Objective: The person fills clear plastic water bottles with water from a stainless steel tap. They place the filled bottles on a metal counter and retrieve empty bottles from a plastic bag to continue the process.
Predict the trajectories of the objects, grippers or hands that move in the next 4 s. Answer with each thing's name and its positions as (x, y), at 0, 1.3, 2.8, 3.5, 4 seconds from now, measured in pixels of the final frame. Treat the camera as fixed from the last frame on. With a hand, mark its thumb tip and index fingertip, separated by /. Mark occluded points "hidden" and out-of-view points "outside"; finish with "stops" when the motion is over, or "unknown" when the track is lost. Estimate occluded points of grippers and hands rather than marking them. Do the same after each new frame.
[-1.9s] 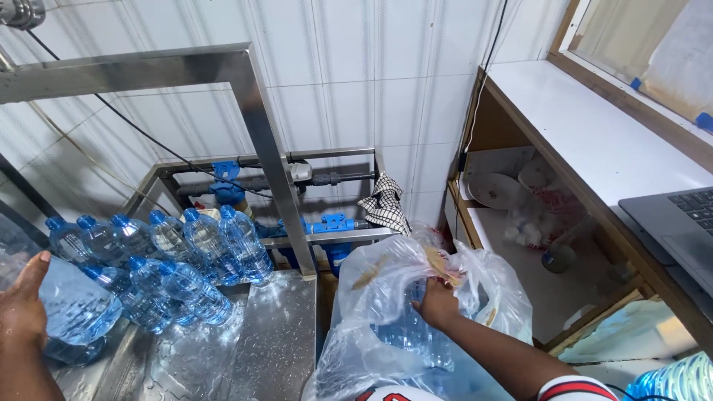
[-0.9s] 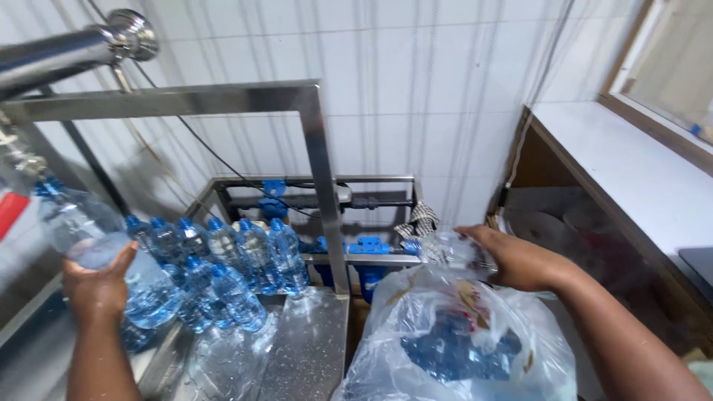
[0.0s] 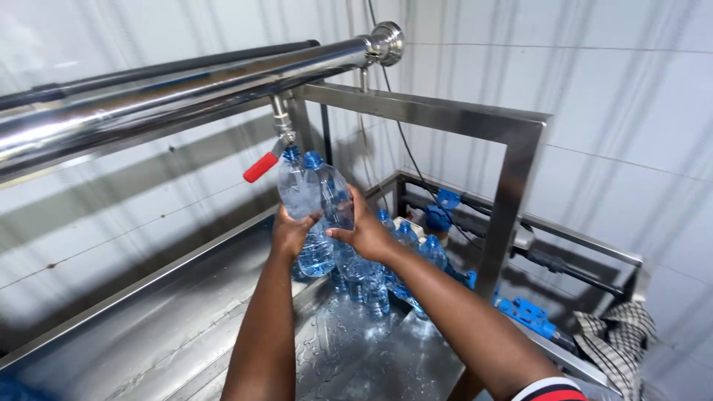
clear plastic bottle with blue neck: (303, 212) (303, 212) (306, 212) (267, 259) (274, 257)
clear plastic bottle with blue neck: (336, 212) (336, 207) (345, 195) (308, 212) (310, 209)
left hand: (330, 208)/(297, 199) (326, 211)/(302, 204) (332, 211)/(309, 205) (283, 256)/(253, 256) (290, 257)/(258, 256)
right hand: (325, 232)/(349, 187) (319, 232)/(336, 201) (345, 216)/(364, 182) (301, 221)/(314, 194) (298, 220)/(311, 199)

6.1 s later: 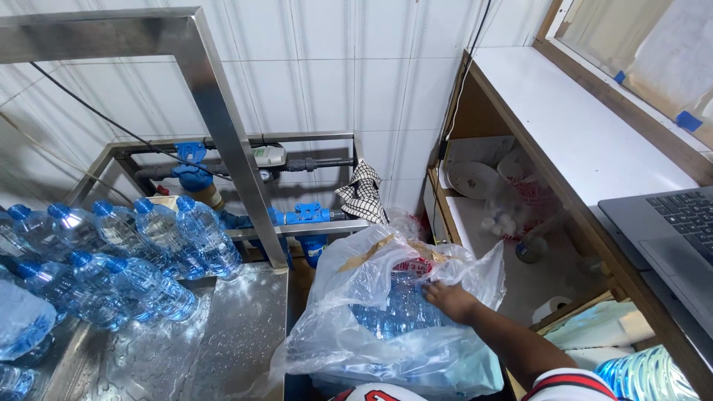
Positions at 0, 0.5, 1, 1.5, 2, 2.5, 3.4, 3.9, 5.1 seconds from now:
clear plastic bottle with blue neck: hidden hidden (394, 278) (250, 250) outside outside outside stops
right hand: (439, 305)/(419, 292) (438, 316)/(419, 311) (405, 290)/(396, 274) (260, 270)/(241, 232) outside/(20, 213) (8, 259)/(2, 222) outside stops

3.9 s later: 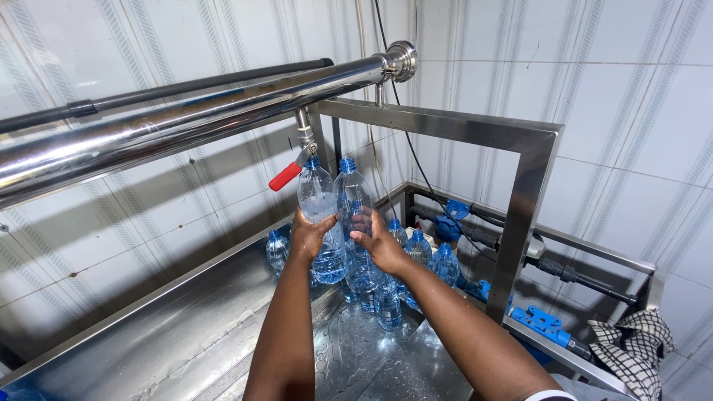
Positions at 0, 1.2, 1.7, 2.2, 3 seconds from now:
clear plastic bottle with blue neck: (321, 221) (322, 220) (321, 220) (323, 220) (306, 264)
clear plastic bottle with blue neck: (355, 215) (356, 216) (356, 215) (362, 210) (331, 215)
left hand: (341, 215)/(311, 203) (342, 215)/(312, 203) (342, 214)/(313, 203) (345, 212)/(312, 201) (326, 264)/(284, 258)
right hand: (352, 232)/(361, 208) (351, 232)/(362, 208) (352, 233)/(362, 208) (355, 229)/(367, 203) (322, 228)/(336, 192)

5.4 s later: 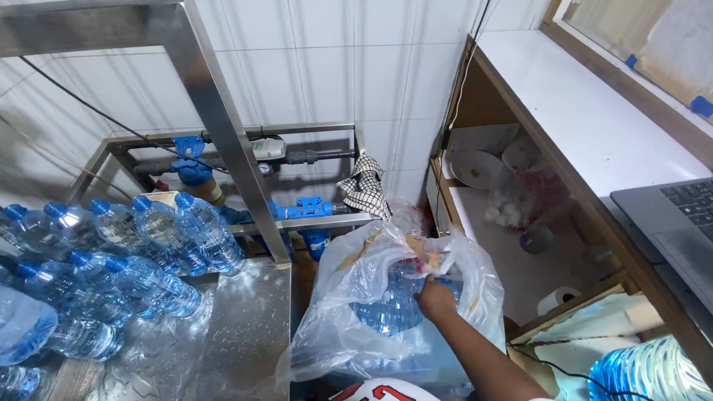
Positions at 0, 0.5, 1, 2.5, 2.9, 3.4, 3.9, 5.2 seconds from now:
clear plastic bottle with blue neck: hidden hidden (433, 241) outside outside outside outside outside
right hand: (414, 294)/(431, 279) (397, 271)/(416, 271) (435, 219)/(459, 169) (63, 319)/(62, 239) (30, 281)/(46, 229) outside/(14, 210) outside/(1, 218) outside

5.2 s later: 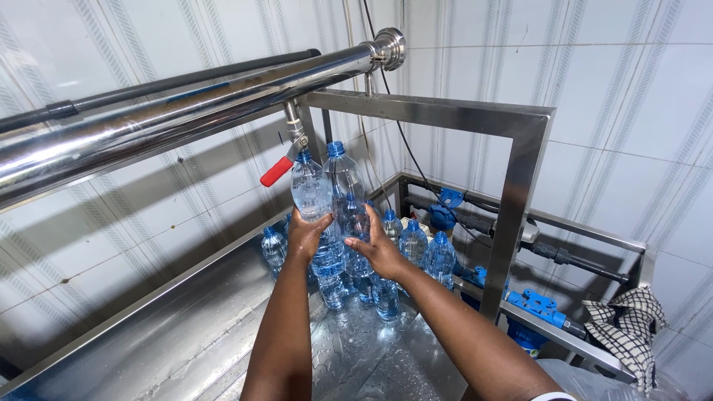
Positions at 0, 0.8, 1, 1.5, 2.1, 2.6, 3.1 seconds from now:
clear plastic bottle with blue neck: (316, 214) (316, 214) (316, 213) (316, 212) (303, 227) (296, 292) (308, 290)
clear plastic bottle with blue neck: (348, 208) (348, 208) (349, 208) (350, 203) (345, 207) (316, 213) (320, 211)
left hand: (337, 215)/(309, 202) (340, 212)/(308, 200) (341, 213)/(308, 200) (340, 208)/(308, 198) (325, 230)/(293, 221) (318, 285)/(282, 282) (314, 284)/(282, 285)
right hand: (346, 242)/(365, 205) (346, 239)/(365, 203) (346, 239)/(366, 203) (343, 236)/(366, 202) (351, 238)/(361, 200) (311, 241)/(333, 205) (312, 240)/(327, 206)

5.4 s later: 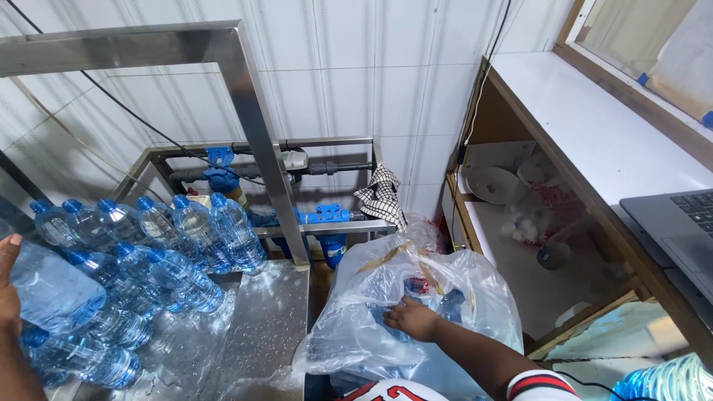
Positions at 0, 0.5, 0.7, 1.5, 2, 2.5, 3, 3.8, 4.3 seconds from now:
clear plastic bottle with blue neck: (39, 284) (5, 253) outside (2, 252) (6, 251) (2, 248) (2, 245) (6, 246) (8, 248)
clear plastic bottle with blue neck: (392, 320) (465, 285) (459, 267) (261, 324) (246, 312) (246, 312) (246, 312) (171, 345) (62, 367)
left hand: (22, 237)/(16, 231) (27, 226)/outside (26, 234)/outside (36, 233)/outside (40, 224)/outside (42, 241)/outside (272, 359)/(220, 317) (199, 345)/(148, 339) (94, 366)/(32, 375)
right hand: (401, 324)/(382, 321) (438, 302)/(434, 280) (467, 276)/(460, 252) (275, 336)/(266, 287) (181, 231)/(173, 225) outside outside outside outside

